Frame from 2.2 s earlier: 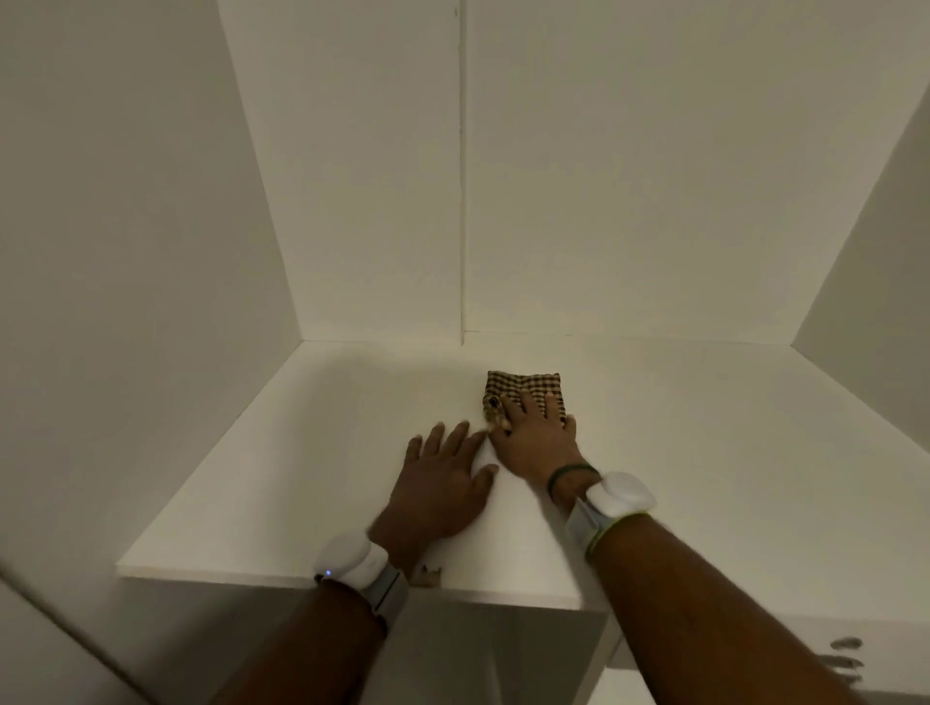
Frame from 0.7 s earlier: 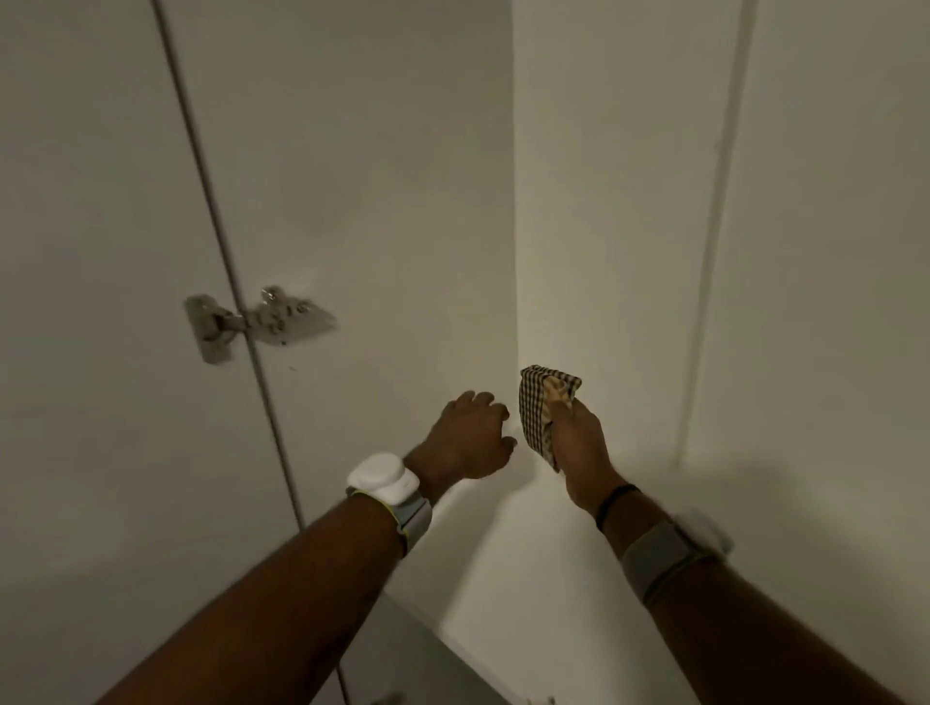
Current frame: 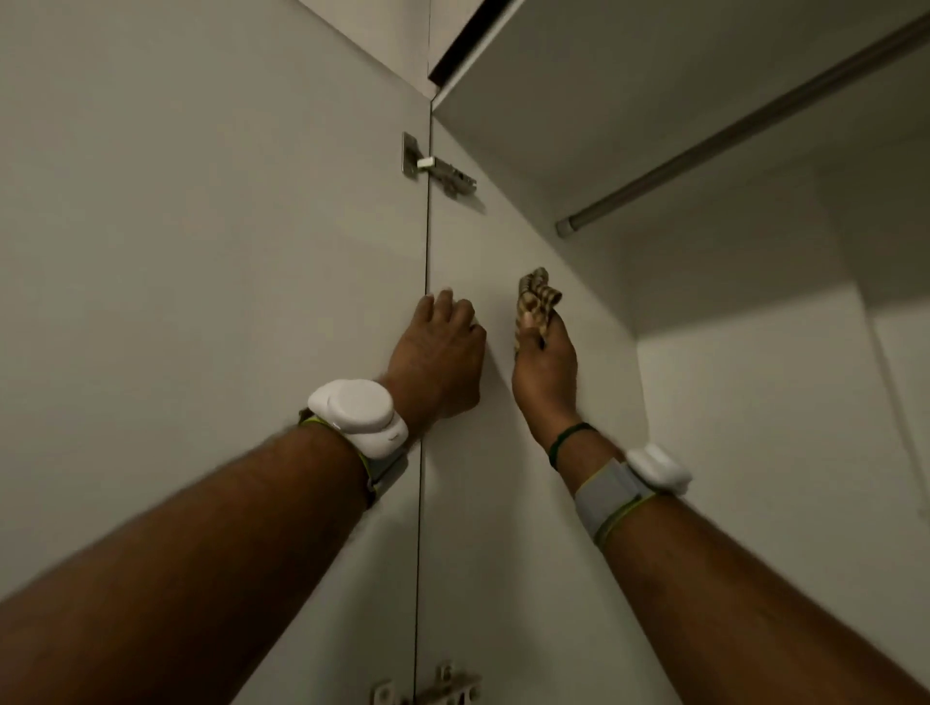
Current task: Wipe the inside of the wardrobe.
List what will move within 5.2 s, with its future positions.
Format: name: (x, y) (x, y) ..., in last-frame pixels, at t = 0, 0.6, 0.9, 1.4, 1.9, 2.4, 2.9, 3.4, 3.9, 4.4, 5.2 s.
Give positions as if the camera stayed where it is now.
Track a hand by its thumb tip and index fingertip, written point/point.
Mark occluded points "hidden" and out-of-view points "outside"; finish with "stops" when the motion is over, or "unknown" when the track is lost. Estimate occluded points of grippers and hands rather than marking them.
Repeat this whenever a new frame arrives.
brown checkered cloth: (536, 304) (517, 253) (532, 219) (537, 193) (450, 139) (542, 197) (539, 183) (473, 164) (602, 262) (584, 232) (608, 262)
left hand: (472, 369)/(470, 329) (482, 324)/(486, 280) (495, 320)/(498, 271) (501, 319)/(498, 268) (504, 319)/(496, 272) (511, 319)/(496, 269) (512, 325)/(503, 270) (518, 325)/(499, 275) (564, 314)/(549, 259) (575, 317)/(560, 260) (563, 323)/(555, 283)
right hand: (528, 313)/(532, 301) (501, 268)/(512, 252) (516, 239)/(523, 224) (510, 211)/(529, 204) (441, 155)/(435, 147) (527, 210)/(537, 195) (526, 186)/(548, 172) (474, 181)/(475, 160) (588, 265)/(598, 243) (586, 227)/(582, 208) (592, 273)/(600, 253)

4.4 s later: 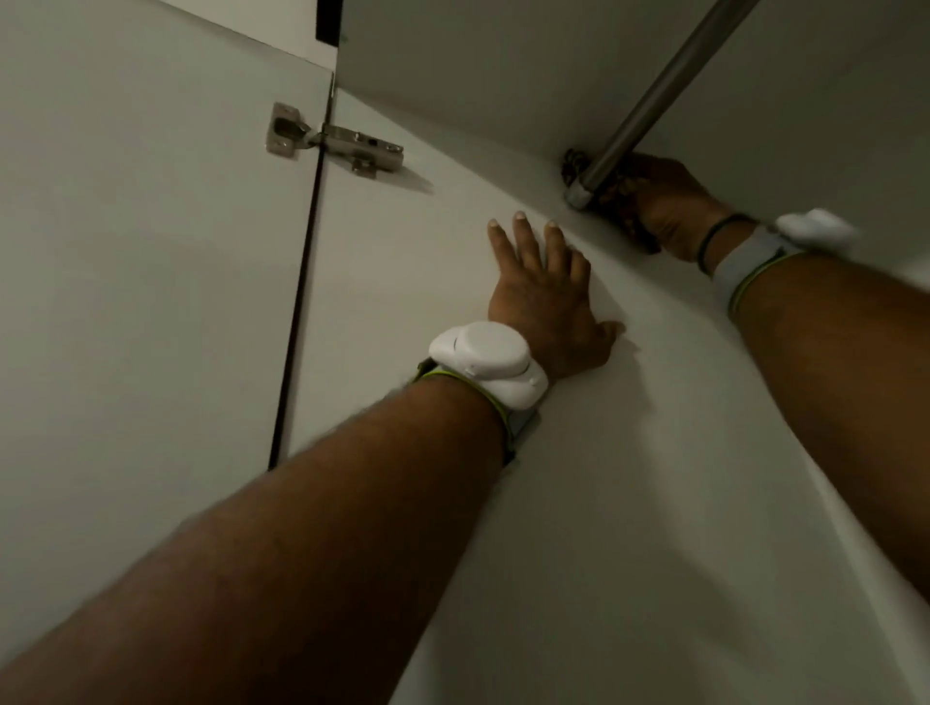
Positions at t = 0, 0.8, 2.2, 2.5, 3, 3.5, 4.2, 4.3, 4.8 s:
brown checkered cloth: (612, 196) (667, 233) (710, 290) (424, 210) (644, 266) (555, 270) (705, 342) (754, 375) (541, 333)
left hand: (618, 318)/(573, 237) (591, 329)/(572, 272) (497, 379)/(501, 316) (481, 430)/(468, 414) (493, 454)/(503, 368) (477, 459)/(479, 394) (505, 553)/(496, 439) (505, 549)/(493, 440) (510, 672)/(520, 569)
right hand: (612, 186)/(600, 165) (644, 254)/(652, 226) (665, 285)/(695, 265) (385, 245)/(400, 202) (609, 296)/(629, 270) (514, 308)/(532, 271) (678, 381)/(698, 338) (720, 405)/(745, 368) (477, 388)/(512, 340)

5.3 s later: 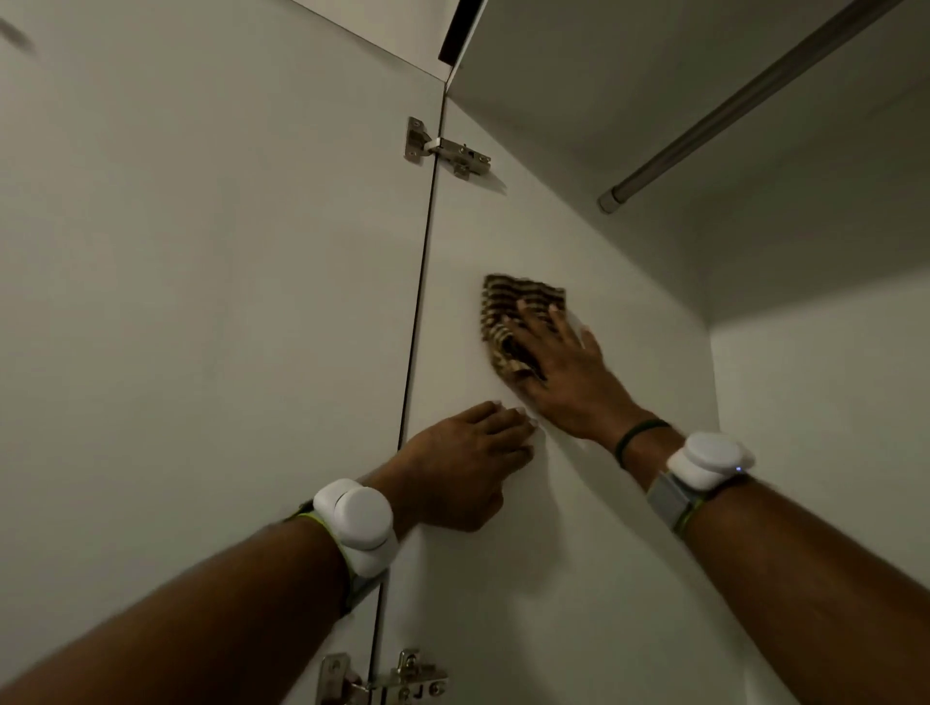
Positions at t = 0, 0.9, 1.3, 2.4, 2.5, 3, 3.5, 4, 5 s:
brown checkered cloth: (520, 320) (457, 344) (572, 377) (485, 420) (517, 433) (702, 468) (455, 432) (707, 503) (720, 562)
left hand: (496, 486)/(522, 445) (472, 522)/(490, 500) (473, 527)/(507, 491) (454, 582)/(470, 569) (454, 566)/(469, 555) (431, 345)/(464, 315) (441, 370)/(482, 336) (490, 425)/(519, 382) (504, 456)/(547, 448)
right hand: (512, 366)/(507, 318) (417, 402)/(430, 342) (552, 429)/(558, 376) (472, 480)/(468, 423) (511, 493)/(507, 434) (653, 482)/(684, 467) (419, 492)/(435, 433) (676, 528)/(707, 510) (672, 582)/(704, 578)

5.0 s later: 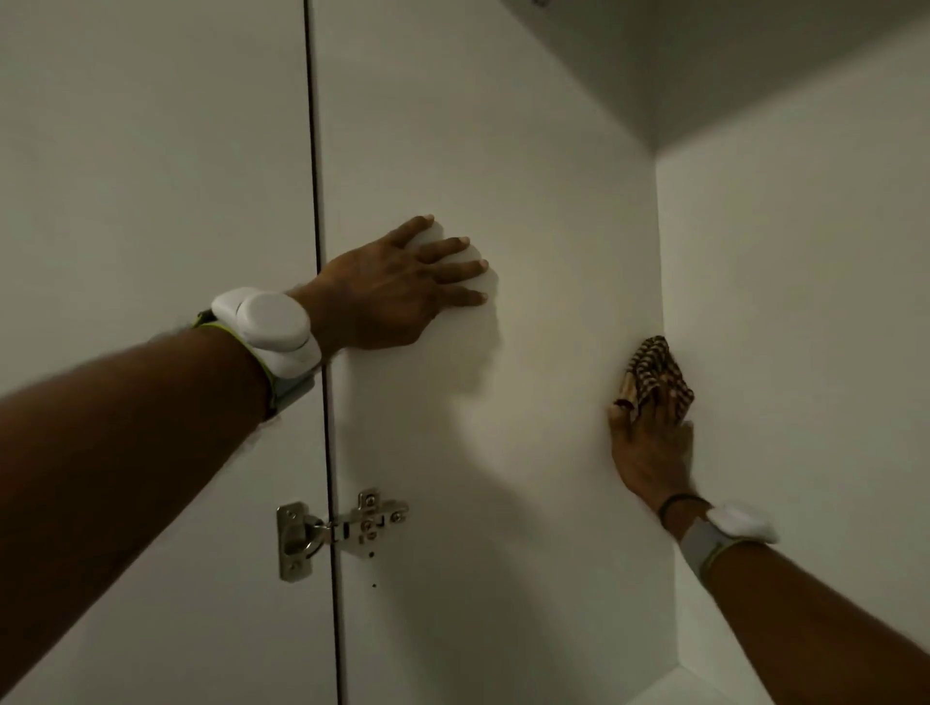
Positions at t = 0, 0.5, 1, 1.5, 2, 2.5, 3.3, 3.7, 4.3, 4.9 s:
brown checkered cloth: (655, 381) (384, 449) (657, 428) (452, 485) (653, 472) (377, 583) (472, 602) (532, 600) (466, 653) (661, 583)
left hand: (442, 303)/(488, 290) (447, 307)/(488, 290) (498, 374)/(525, 353) (496, 391)/(524, 370) (499, 410)/(527, 394) (499, 415)/(527, 398) (511, 459)/(530, 441) (512, 508)/(544, 512) (514, 506)/(540, 509) (529, 533)/(552, 517)
right hand: (612, 403)/(641, 398) (339, 545)/(349, 462) (620, 460)/(646, 448) (388, 574)/(430, 491) (608, 496)/(649, 481) (257, 645)/(353, 567) (401, 635)/(466, 602) (480, 607)/(528, 594) (378, 702)/(457, 648) (610, 570)/(651, 573)

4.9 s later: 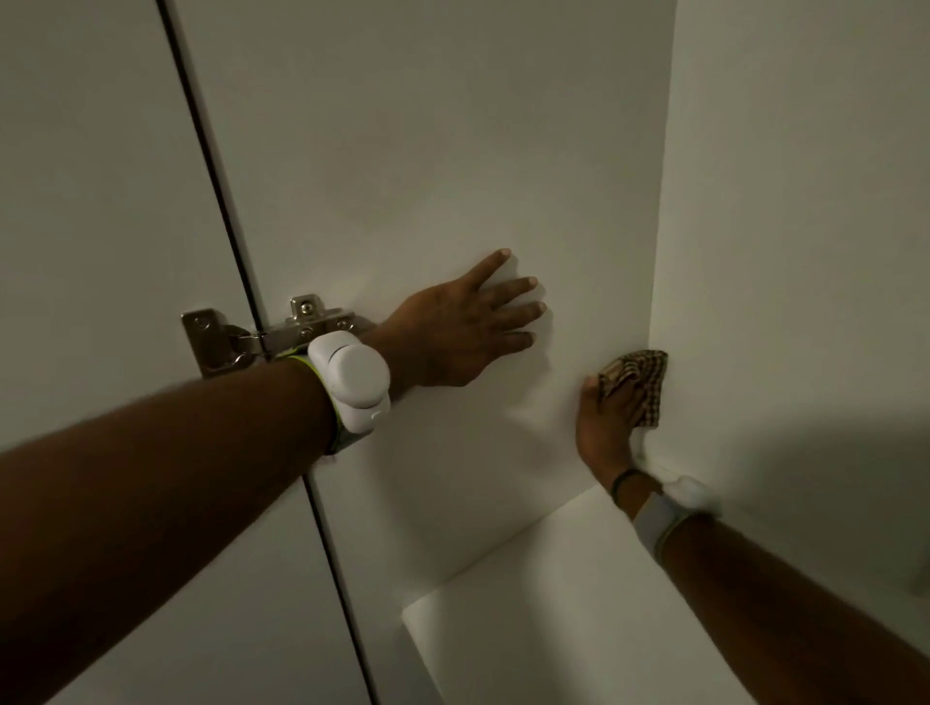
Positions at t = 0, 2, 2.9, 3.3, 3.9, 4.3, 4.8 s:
brown checkered cloth: (634, 387) (403, 617) outside outside hidden outside outside
left hand: (501, 343)/(526, 329) (514, 461)/(528, 456) outside outside outside outside outside
right hand: (585, 379)/(624, 381) (395, 634)/(416, 563) outside outside unknown

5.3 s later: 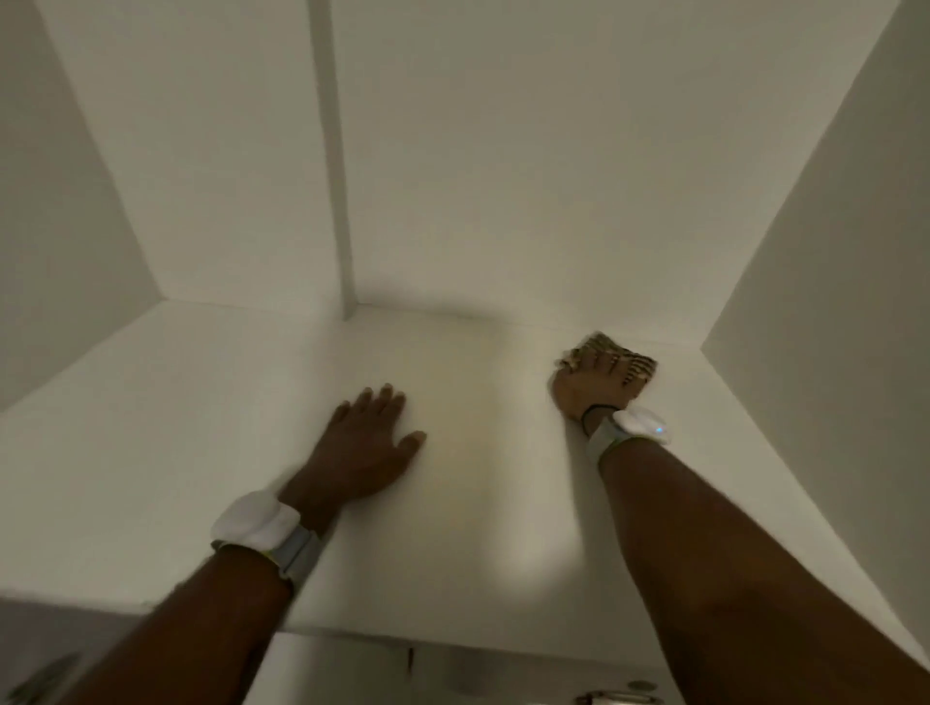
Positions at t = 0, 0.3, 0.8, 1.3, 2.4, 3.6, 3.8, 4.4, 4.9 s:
brown checkered cloth: (609, 363) (339, 356) (733, 425) (352, 394) (314, 450) (270, 531) (346, 532) (858, 627) (369, 490)
left hand: (420, 429)/(397, 387) (362, 493)/(365, 448) (380, 471)/(372, 425) (334, 500)/(330, 465) (206, 491)/(219, 453) (199, 491)/(236, 463) (273, 485)/(289, 458) (369, 532)/(372, 487) (282, 498)/(301, 480)
right hand: (570, 365)/(596, 349) (300, 378)/(315, 353) (690, 428)/(699, 404) (316, 420)/(329, 393) (258, 502)/(288, 447) (180, 604)/(223, 524) (292, 604)/(316, 537) (778, 639)/(800, 602) (302, 542)/(339, 486)

